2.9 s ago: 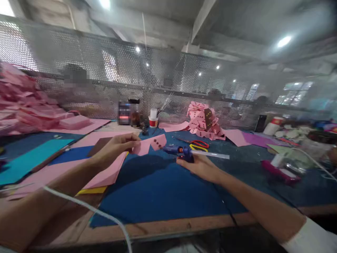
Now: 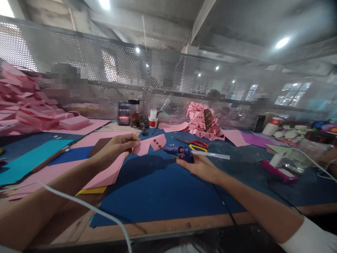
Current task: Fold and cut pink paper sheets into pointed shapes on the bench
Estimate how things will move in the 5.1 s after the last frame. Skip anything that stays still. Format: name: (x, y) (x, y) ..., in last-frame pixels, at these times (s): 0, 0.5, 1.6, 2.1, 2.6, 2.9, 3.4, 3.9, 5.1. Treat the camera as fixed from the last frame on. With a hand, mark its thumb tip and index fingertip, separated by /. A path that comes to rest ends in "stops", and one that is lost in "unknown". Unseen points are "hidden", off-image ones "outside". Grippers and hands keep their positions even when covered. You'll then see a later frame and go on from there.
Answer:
pink paper cutout with dark dots: (150, 144) (149, 144) (149, 143) (149, 143) (149, 143) (152, 143) (168, 136) (168, 143) (168, 144)
blue hot glue gun: (181, 152) (181, 151) (183, 149) (182, 150) (185, 146) (187, 145) (184, 148) (181, 153) (180, 154)
left hand: (140, 143)/(139, 147) (140, 143)/(139, 147) (140, 142)/(139, 146) (140, 143)/(139, 146) (141, 143)/(140, 145) (142, 144)/(144, 144) (159, 145)/(161, 141) (158, 149)/(158, 148) (158, 150)/(157, 148)
right hand: (178, 160)/(175, 157) (178, 159)/(176, 157) (179, 158)/(177, 155) (178, 159)/(176, 155) (179, 155)/(181, 156) (181, 153)/(182, 155) (180, 155)/(178, 154) (179, 160)/(180, 159) (178, 161)/(182, 162)

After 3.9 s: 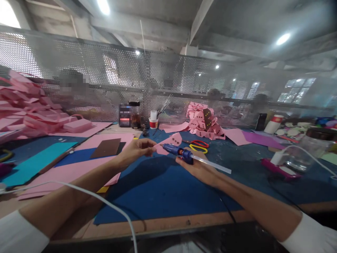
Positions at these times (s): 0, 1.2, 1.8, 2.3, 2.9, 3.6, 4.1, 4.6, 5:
blue hot glue gun: (180, 153) (179, 154) (179, 154) (179, 155) (179, 155) (179, 155) (185, 145) (209, 149) (213, 160)
right hand: (178, 159)/(180, 159) (177, 161)/(182, 161) (177, 161)/(182, 161) (177, 162)/(182, 162) (177, 162)/(184, 162) (177, 160)/(184, 161) (179, 156)/(182, 159) (206, 162)/(209, 163) (213, 170)/(214, 172)

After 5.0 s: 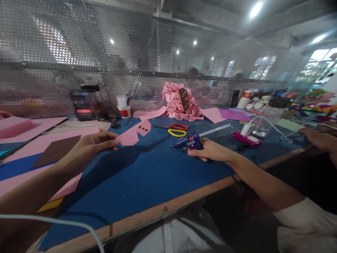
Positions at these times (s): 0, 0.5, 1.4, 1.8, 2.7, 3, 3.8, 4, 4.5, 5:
blue hot glue gun: (189, 143) (188, 146) (180, 131) (153, 133) (151, 139) (152, 139) (154, 140) stops
right hand: (189, 153)/(191, 154) (187, 158)/(190, 156) (177, 144)/(180, 146) (148, 145)/(154, 147) (146, 149)/(148, 143) (147, 148)/(149, 143) (149, 150)/(149, 143) (148, 151)/(148, 146) (150, 152)/(153, 151) (150, 152)/(157, 151)

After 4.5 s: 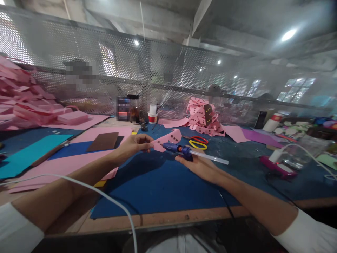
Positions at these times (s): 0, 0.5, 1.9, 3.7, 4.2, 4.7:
pink paper cutout with dark dots: (166, 139) (166, 139) (166, 139) (141, 124) (133, 124) (132, 124)
blue hot glue gun: (180, 150) (179, 149) (179, 150) (205, 121) (184, 130) (179, 132)
left hand: (155, 146)/(155, 145) (156, 146)/(155, 145) (156, 146)/(155, 145) (133, 130)/(130, 130) (125, 131)/(123, 129) (125, 131)/(121, 130)
right hand: (177, 157)/(178, 157) (177, 158)/(181, 158) (177, 157)/(183, 158) (201, 130)/(202, 135) (181, 138)/(184, 139) (176, 140)/(179, 142)

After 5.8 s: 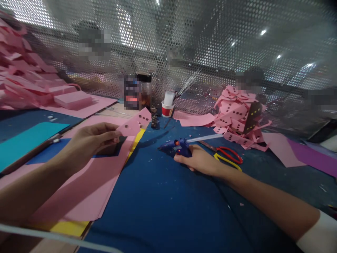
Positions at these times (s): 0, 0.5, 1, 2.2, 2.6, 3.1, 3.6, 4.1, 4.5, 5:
pink paper cutout with dark dots: (135, 123) (135, 124) (139, 124) (166, 153) (168, 155) (169, 156) stops
blue hot glue gun: (176, 148) (175, 148) (185, 147) (196, 180) (195, 181) (194, 181) (195, 181) (195, 181) (195, 182) (193, 186)
left hand: (121, 133)/(119, 132) (122, 133)/(120, 132) (127, 134)/(125, 133) (148, 169)/(147, 161) (149, 172)/(149, 163) stops
right hand: (173, 157)/(180, 160) (173, 158)/(180, 161) (181, 162)/(185, 162) (187, 198)/(186, 185) (187, 198)/(184, 178) (188, 199)/(184, 180) (188, 199)/(186, 180) (188, 200)/(186, 181) (189, 200)/(186, 179) (186, 204)/(190, 198)

